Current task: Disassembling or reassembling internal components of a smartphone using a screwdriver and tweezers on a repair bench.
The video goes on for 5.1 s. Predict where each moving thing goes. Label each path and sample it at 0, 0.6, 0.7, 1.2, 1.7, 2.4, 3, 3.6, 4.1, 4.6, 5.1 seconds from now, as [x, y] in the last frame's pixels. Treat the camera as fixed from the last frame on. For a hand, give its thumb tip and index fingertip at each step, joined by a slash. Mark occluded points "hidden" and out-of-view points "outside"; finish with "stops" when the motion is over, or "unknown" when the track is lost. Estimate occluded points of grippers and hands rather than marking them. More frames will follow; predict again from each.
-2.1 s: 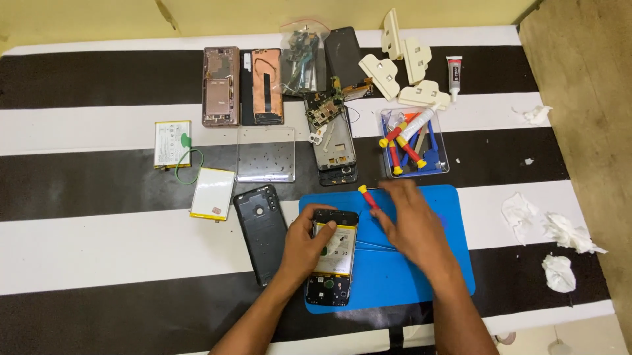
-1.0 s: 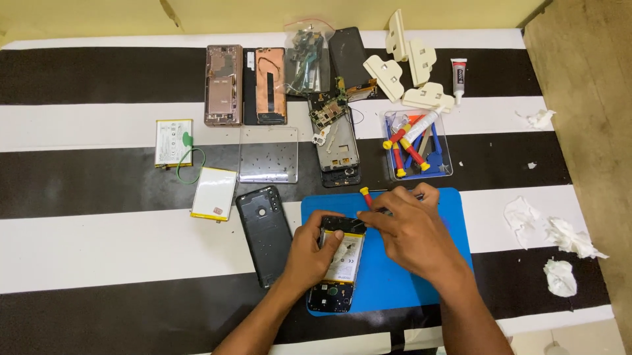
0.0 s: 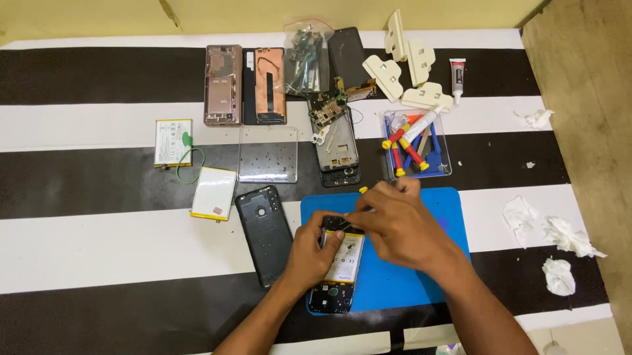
red and yellow screwdriver: [364, 191] [368, 203] [368, 205] [371, 214] [366, 212] [359, 204] [353, 196] stops
thin metal tweezers: [372, 209] [381, 198] [380, 197] hidden hidden hidden hidden hidden hidden hidden [403, 228]
right hand: [358, 218]/[352, 224] [350, 212]/[344, 222] [348, 213]/[345, 223] [374, 207]/[369, 201] [365, 225]/[361, 222] [341, 229]/[340, 217] [339, 229]/[341, 216] [339, 228]/[340, 215] [340, 225]/[341, 222] stops

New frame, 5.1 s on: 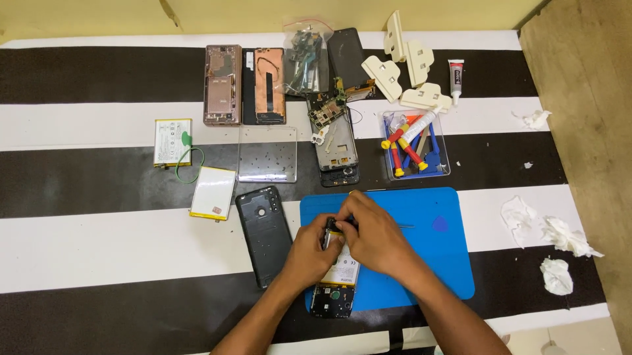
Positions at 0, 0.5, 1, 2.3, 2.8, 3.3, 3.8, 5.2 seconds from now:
opened smartphone with exposed battery: [337, 268] [337, 268] [339, 270] [335, 255] stops
small black plastic phone cover plate: [342, 225] [346, 226] [349, 226] [336, 215] [336, 215] [367, 211] [407, 228] [334, 215]
left hand: [339, 238]/[343, 223] [334, 231]/[347, 224] [337, 228]/[350, 221] [325, 227]/[334, 208] [327, 229]/[336, 209] [331, 229]/[330, 204] [329, 227]/[328, 205] [329, 234]/[333, 203]
right hand: [343, 224]/[341, 223] [338, 224]/[332, 210] [340, 224]/[327, 210] [358, 217]/[353, 213] [358, 218]/[353, 214] [394, 213]/[388, 209] [420, 248]/[423, 240] [358, 216]/[354, 209]

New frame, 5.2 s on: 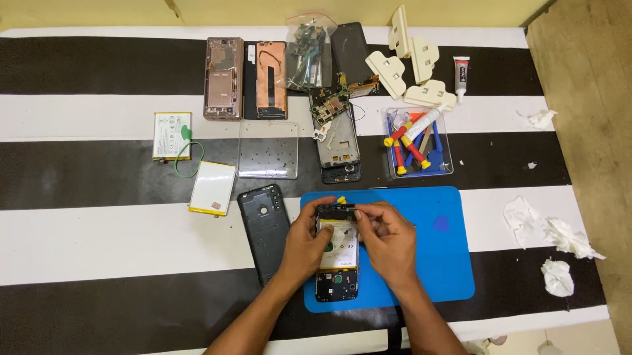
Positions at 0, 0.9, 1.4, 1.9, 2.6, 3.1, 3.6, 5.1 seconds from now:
small black plastic phone cover plate: [336, 212] [336, 213] [336, 211] [336, 212] [336, 213] [337, 212] [338, 214] [348, 220]
right hand: [360, 214]/[356, 207] [359, 214]/[355, 207] [355, 216]/[352, 202] [358, 217]/[351, 207] [362, 216]/[350, 205] [364, 215]/[351, 203] [370, 218]/[352, 207] [376, 216]/[356, 208]

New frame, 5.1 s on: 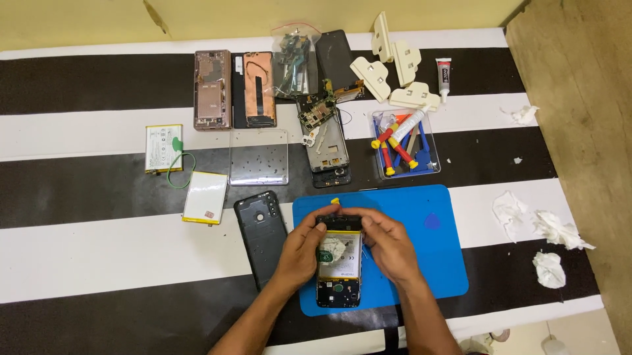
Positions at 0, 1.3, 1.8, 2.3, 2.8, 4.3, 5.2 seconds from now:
small black plastic phone cover plate: [340, 222] [341, 215] [340, 215] [352, 209] [341, 207] [356, 201] [340, 207]
left hand: [320, 226]/[335, 209] [331, 233]/[333, 202] [331, 231]/[335, 198] [329, 228]/[335, 194] [325, 229]/[331, 197] [315, 242]/[332, 199] [315, 238]/[333, 197]
right hand: [367, 217]/[347, 210] [359, 221]/[356, 210] [356, 219]/[351, 212] [373, 210]/[365, 206] [360, 211]/[351, 200] [371, 203]/[363, 192] [357, 211]/[351, 201]

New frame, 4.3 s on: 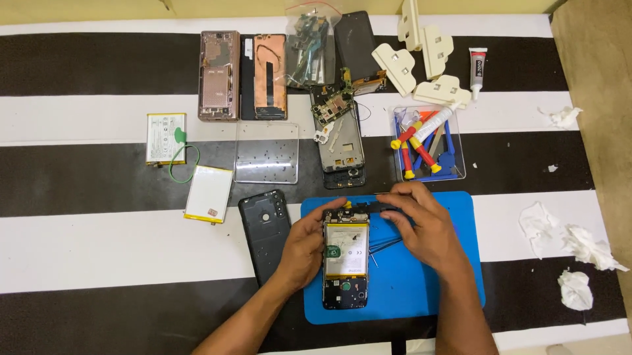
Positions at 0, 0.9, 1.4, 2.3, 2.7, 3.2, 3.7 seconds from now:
small black plastic phone cover plate: [370, 207] [353, 213] [352, 214] [342, 215] stops
left hand: [323, 247]/[344, 201] [323, 244]/[345, 199] [323, 245]/[344, 199] [322, 245]/[343, 200] [325, 244]/[344, 200] [330, 238]/[345, 200] [331, 234]/[343, 201]
right hand: [387, 210]/[379, 198] [371, 218]/[366, 207] [370, 218]/[364, 207] [358, 220]/[349, 211] [358, 222]/[350, 215] [359, 223]/[350, 212] [359, 223]/[352, 210]

